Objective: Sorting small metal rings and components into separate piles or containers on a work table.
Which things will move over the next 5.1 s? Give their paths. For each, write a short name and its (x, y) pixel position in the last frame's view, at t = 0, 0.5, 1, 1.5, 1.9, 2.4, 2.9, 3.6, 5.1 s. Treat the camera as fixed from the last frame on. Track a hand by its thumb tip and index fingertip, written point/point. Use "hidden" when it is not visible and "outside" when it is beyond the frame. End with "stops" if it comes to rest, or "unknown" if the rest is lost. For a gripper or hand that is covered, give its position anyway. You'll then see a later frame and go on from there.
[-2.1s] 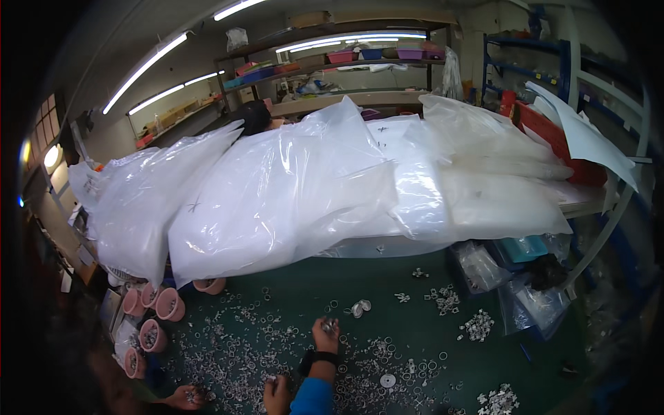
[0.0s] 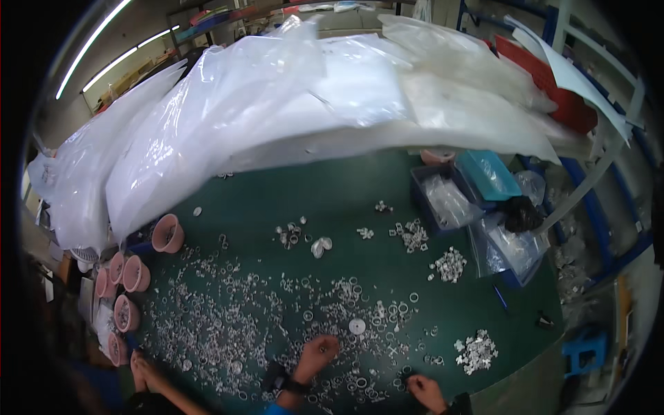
handful of small metal rings and parts: (324, 350) (367, 388) (351, 384) (344, 380) (346, 378) (336, 360) (341, 371) (350, 389) (357, 373)
small round silver cap: hidden hidden hidden (367, 349) (372, 354) (373, 359) (342, 370) hidden hidden
left hand: (336, 348)/(335, 342) (371, 389)/(366, 382) (357, 380)/(354, 379) (335, 376)/(342, 369) (339, 369)/(351, 367) (342, 361)/(334, 357) (340, 374)/(347, 378) (345, 385)/(340, 373) (359, 378)/(352, 369)
right hand: (410, 383)/(408, 379) (402, 376)/(401, 371) (371, 345)/(371, 341) (372, 345)/(369, 347) (376, 351)/(371, 351) (374, 362)/(373, 357) (354, 378)/(348, 363) (362, 369)/(354, 377) (420, 385)/(423, 396)

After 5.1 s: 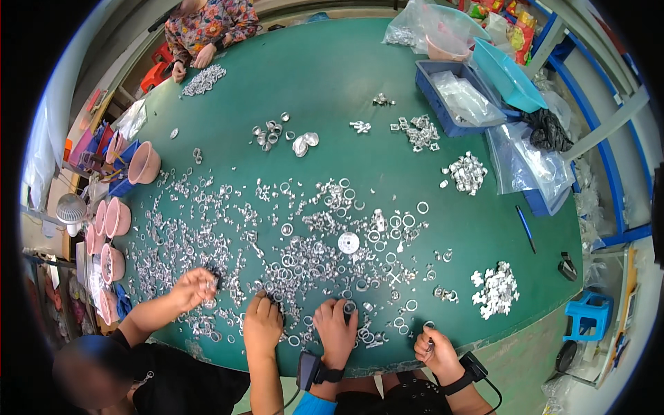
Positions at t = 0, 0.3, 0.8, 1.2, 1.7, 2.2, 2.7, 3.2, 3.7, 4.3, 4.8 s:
handful of small metal rings and parts: (349, 307) (346, 324) (366, 326) (383, 327) (406, 328) (403, 337) (385, 244) (339, 325) (314, 365) (309, 362) (310, 361)
left hand: (352, 313)/(342, 302) (349, 325)/(341, 320) (358, 334)/(352, 324) (372, 325)/(370, 320) (399, 328)/(400, 326) (405, 322)/(406, 334) (395, 244)/(391, 245) (342, 327)/(342, 331) (312, 358)/(315, 361) (305, 349)/(308, 352) (306, 348)/(309, 351)
right hand: (427, 327)/(430, 343) (406, 345)/(409, 356) (416, 350)/(416, 356) (425, 334)/(428, 329) (426, 334)/(430, 331) (429, 327)/(429, 322) (400, 324)/(403, 319) (427, 218)/(428, 215) (408, 225)/(413, 223) (422, 190)/(429, 208) (408, 216)/(406, 216)

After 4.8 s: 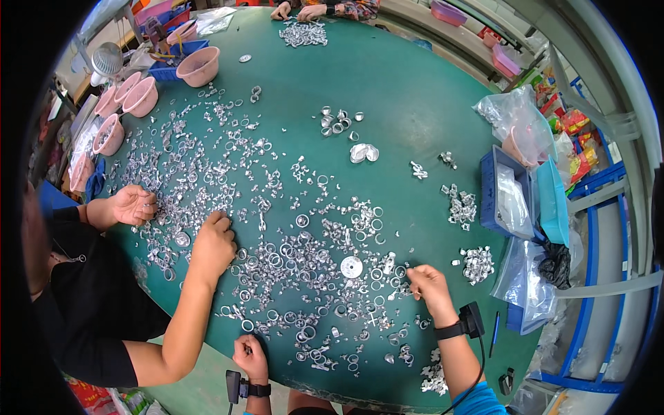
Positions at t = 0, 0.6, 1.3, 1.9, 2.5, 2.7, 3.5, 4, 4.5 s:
handful of small metal rings and parts: (248, 349) (248, 350) (350, 365) (317, 371) (272, 367) (264, 364) (261, 364) (251, 369) (249, 359)
left hand: (251, 336)/(251, 339) (250, 336)/(251, 340) (340, 342)/(353, 348) (320, 354)/(321, 371) (271, 346)/(275, 365) (265, 343)/(265, 362) (251, 350)/(269, 354) (249, 353)/(254, 363) (245, 344)/(252, 352)
right hand: (414, 272)/(411, 271) (395, 287)/(398, 286) (385, 346)/(385, 343) (375, 279)/(378, 278) (370, 336)/(368, 340) (313, 341)/(317, 334) (282, 361)/(286, 360) (282, 311)/(288, 313) (256, 339)/(261, 331)

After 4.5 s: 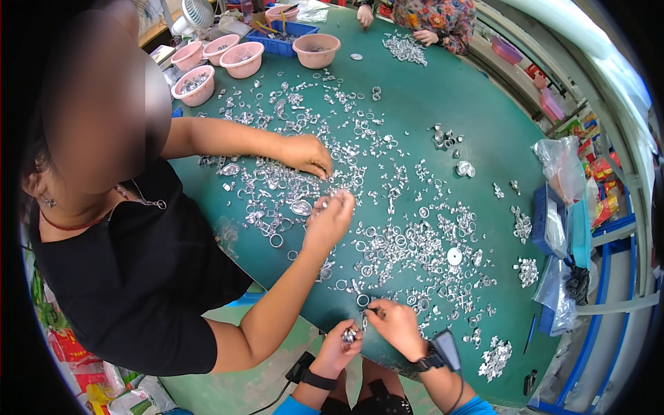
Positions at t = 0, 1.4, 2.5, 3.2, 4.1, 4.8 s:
handful of small metal rings and parts: (350, 335) (348, 334) (352, 318) (368, 316) (350, 323) (346, 327)
left hand: (347, 320)/(355, 328) (346, 315)/(356, 324) (351, 305)/(360, 311) (364, 300)/(375, 305) (351, 306)/(356, 313) (349, 312)/(353, 320)
right hand: (369, 314)/(373, 306) (376, 319)/(372, 323) (386, 255)/(391, 254) (390, 296)/(391, 290) (389, 266)/(390, 259) (414, 237)/(417, 236)

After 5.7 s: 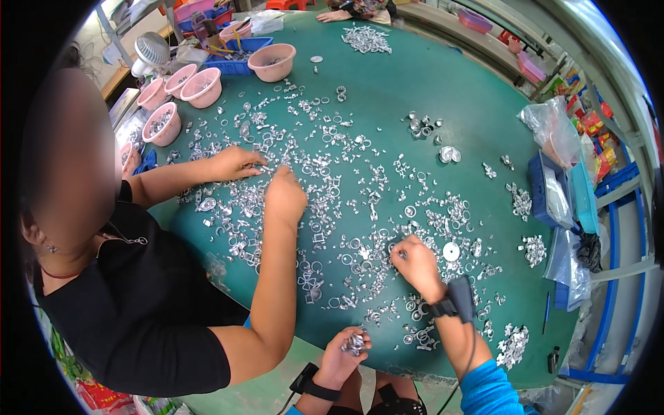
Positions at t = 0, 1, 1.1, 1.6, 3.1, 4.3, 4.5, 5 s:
handful of small metal rings and parts: (355, 343) (359, 346) (359, 346) (359, 348) hidden (346, 368) (333, 365) (319, 338)
left hand: (350, 331)/(360, 333) (357, 338)/(364, 332) (358, 338)/(365, 332) (363, 341)/(365, 340) (353, 334)/(357, 341) (348, 350)/(350, 360) (332, 344)/(334, 355) (303, 322)/(320, 318)
right hand: (397, 257)/(396, 254) (422, 276)/(420, 270) (427, 273)/(425, 265) (436, 277)/(432, 273) (470, 305)/(459, 302) (404, 304)/(404, 293) (400, 294)/(395, 286) (418, 312)/(413, 315)

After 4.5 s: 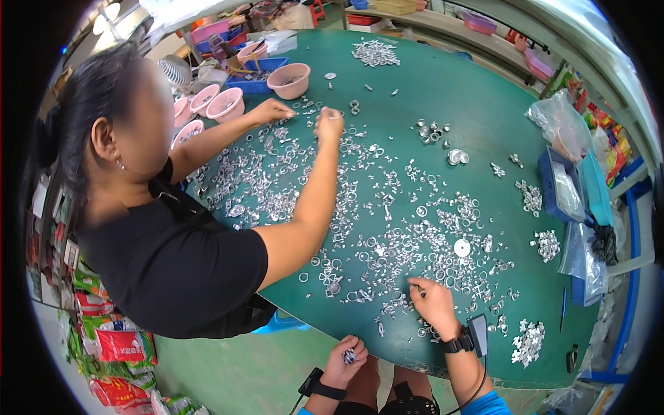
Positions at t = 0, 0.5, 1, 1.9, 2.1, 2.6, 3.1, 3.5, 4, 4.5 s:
handful of small metal rings and parts: (350, 356) (338, 329) (385, 319) (408, 329) (422, 332) (419, 335) (414, 341) stops
left hand: (350, 337)/(351, 346) (324, 314)/(340, 311) (338, 313)/(340, 313) (364, 289)/(358, 281) (340, 245)/(330, 232) (331, 236)/(327, 229) (340, 245)/(334, 242) (306, 259)/(301, 255) (313, 256)/(305, 249) (316, 255)/(305, 253)
right hand: (414, 288)/(410, 281) (431, 305)/(427, 308) (372, 321)/(372, 314) (410, 320)/(404, 323) (425, 321)/(420, 324) (420, 323)/(414, 326) (416, 331)/(410, 334) stops

